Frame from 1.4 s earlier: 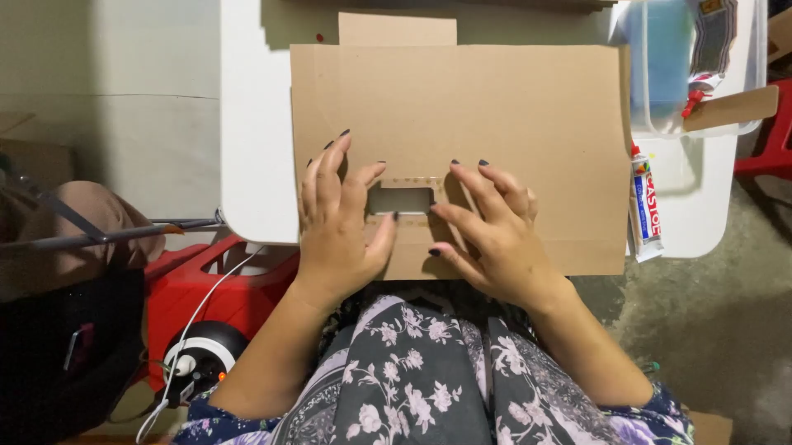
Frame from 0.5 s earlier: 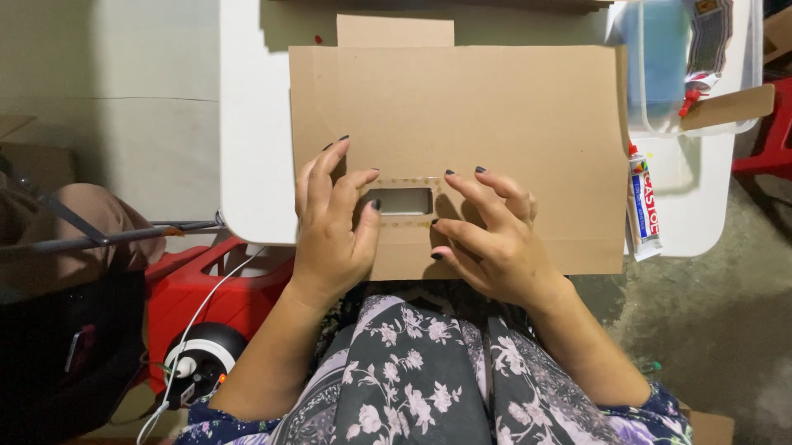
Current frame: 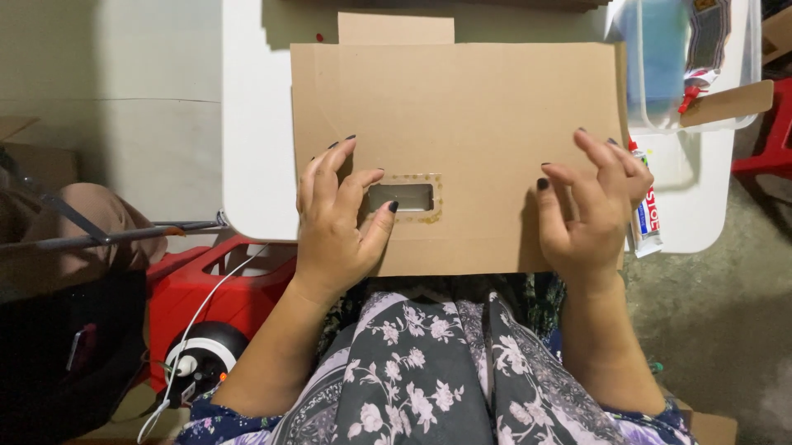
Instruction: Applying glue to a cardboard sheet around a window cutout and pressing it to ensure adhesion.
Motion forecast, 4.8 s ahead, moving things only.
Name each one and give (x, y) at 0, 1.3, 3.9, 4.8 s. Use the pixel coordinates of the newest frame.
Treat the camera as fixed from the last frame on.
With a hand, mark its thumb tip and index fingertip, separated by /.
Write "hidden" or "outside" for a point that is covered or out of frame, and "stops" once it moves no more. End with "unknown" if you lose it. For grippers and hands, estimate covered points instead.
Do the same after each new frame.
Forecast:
Castol glue tube with red nozzle: (646, 210) (646, 210) (646, 210) (615, 229)
left hand: (387, 205)/(378, 177) (331, 182)/(297, 130) (314, 191)/(309, 172) (467, 258)/(465, 201)
right hand: (549, 180)/(547, 175) (588, 205)/(627, 171) (734, 21)/(727, 31) (588, 273)/(606, 235)

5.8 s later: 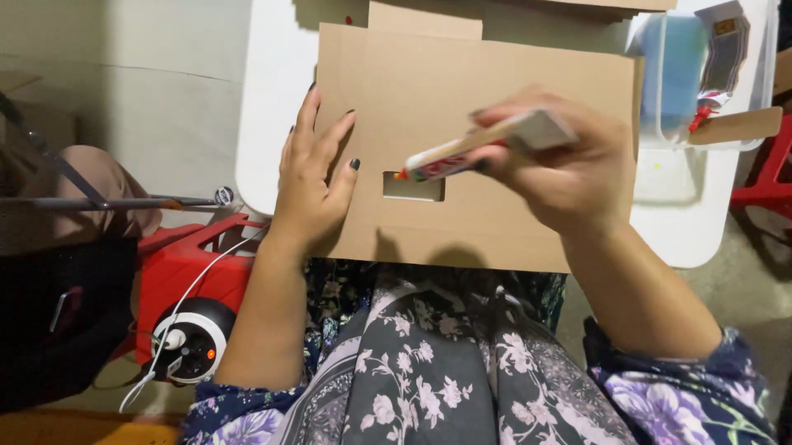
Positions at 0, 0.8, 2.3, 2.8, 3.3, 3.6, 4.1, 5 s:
Castol glue tube with red nozzle: (480, 148) (387, 177) (420, 144) (387, 149) (377, 158) (377, 154) (422, 145) (472, 153)
right hand: (481, 151)/(492, 123) (358, 179)/(366, 160) (405, 135)/(410, 131) (370, 144)/(373, 132) (363, 152)/(364, 142) (359, 150)/(366, 140) (410, 133)/(420, 129) (468, 134)/(475, 137)

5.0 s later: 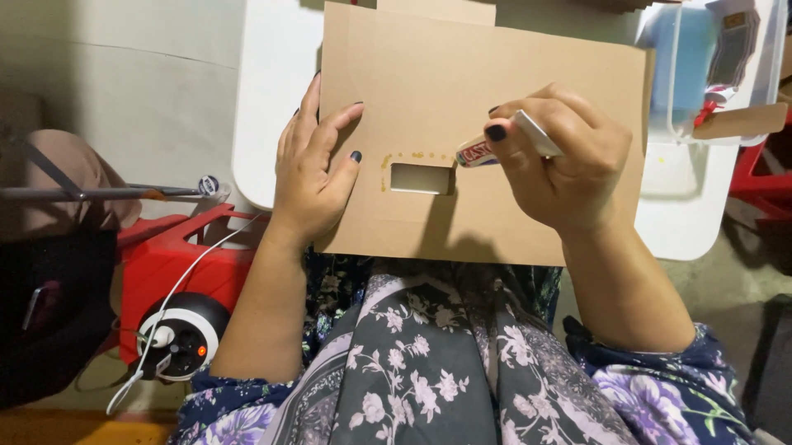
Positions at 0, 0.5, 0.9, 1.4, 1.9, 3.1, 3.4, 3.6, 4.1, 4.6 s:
Castol glue tube with red nozzle: (505, 142) (515, 164) (509, 189) (474, 200) (438, 199) (501, 173) (537, 198) (527, 227) (554, 234) (678, 198)
left hand: (349, 157)/(361, 110) (348, 158)/(360, 110) (348, 157)/(360, 110) (348, 157)/(360, 110) (349, 157)/(360, 111) (335, 161)/(338, 118) (417, 226)/(416, 189) (520, 281)/(512, 199) (567, 274)/(560, 223) (378, 176)/(370, 142)
right hand: (500, 122)/(502, 126) (513, 150)/(515, 147) (502, 181)/(500, 168) (467, 189)/(464, 180) (421, 191)/(424, 178) (559, 131)/(518, 137) (591, 172)/(556, 172) (572, 205)/(540, 205) (544, 267)/(571, 231) (672, 218)/(688, 197)

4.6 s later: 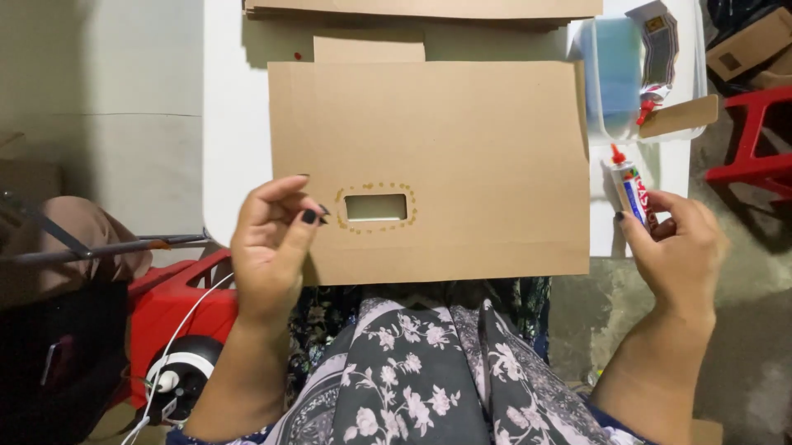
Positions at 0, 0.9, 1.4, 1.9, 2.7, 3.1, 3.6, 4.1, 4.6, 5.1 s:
small clear plastic film: hidden (633, 97) (448, 231) (416, 242) (384, 244) (378, 215) (373, 212) (376, 208) stops
left hand: (316, 214)/(305, 184) (324, 207)/(321, 186) (404, 234)/(409, 195) (390, 223)/(387, 197) (337, 236)/(335, 202) (305, 195)/(307, 169) (331, 226)/(339, 207) (342, 218)/(343, 201) stops
right hand: (635, 218)/(647, 195) (661, 87)/(653, 81) (503, 224)/(480, 213) (454, 241)/(456, 195) (431, 242)/(434, 197) (417, 202)/(414, 172) (411, 198)/(406, 171) (416, 194)/(413, 167) (410, 260)/(412, 223) (414, 252)/(414, 220)

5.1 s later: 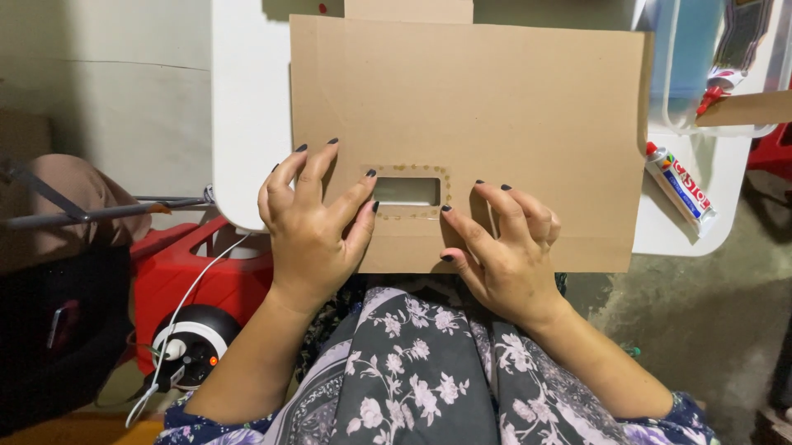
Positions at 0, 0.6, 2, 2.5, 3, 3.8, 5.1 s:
left hand: (370, 200)/(370, 184) (368, 201)/(369, 185) (404, 253)/(406, 216) (424, 265)/(431, 227) (432, 273)/(426, 223) (398, 271)/(388, 222) (387, 233)/(366, 193)
right hand: (445, 247)/(446, 212) (435, 270)/(451, 208) (454, 237)/(450, 218) (456, 235)/(453, 214) (445, 242)/(442, 214) (449, 235)/(445, 211) (451, 236)/(443, 218)

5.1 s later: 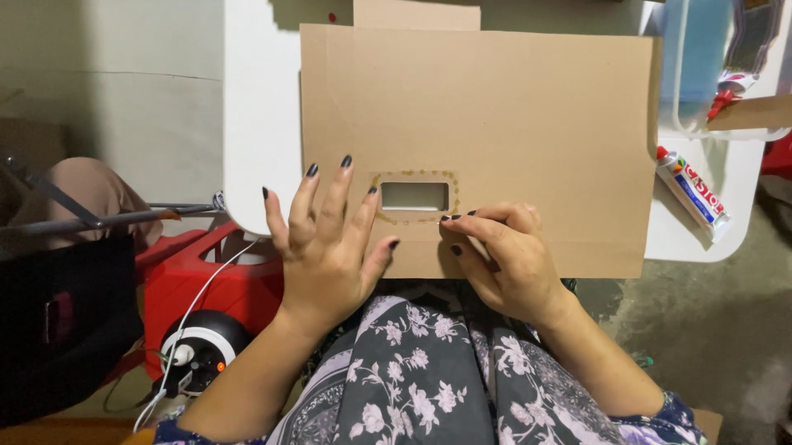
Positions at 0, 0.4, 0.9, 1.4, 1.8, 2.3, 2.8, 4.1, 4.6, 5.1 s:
left hand: (396, 237)/(375, 197) (388, 207)/(381, 174) (371, 207)/(378, 176) stops
right hand: (460, 240)/(452, 222) (462, 243)/(453, 222) (425, 215)/(404, 171) (452, 217)/(456, 164) (427, 229)/(429, 170) (415, 232)/(414, 179) (448, 221)/(457, 165) (452, 228)/(456, 184) (451, 231)/(457, 186) (452, 234)/(454, 191)

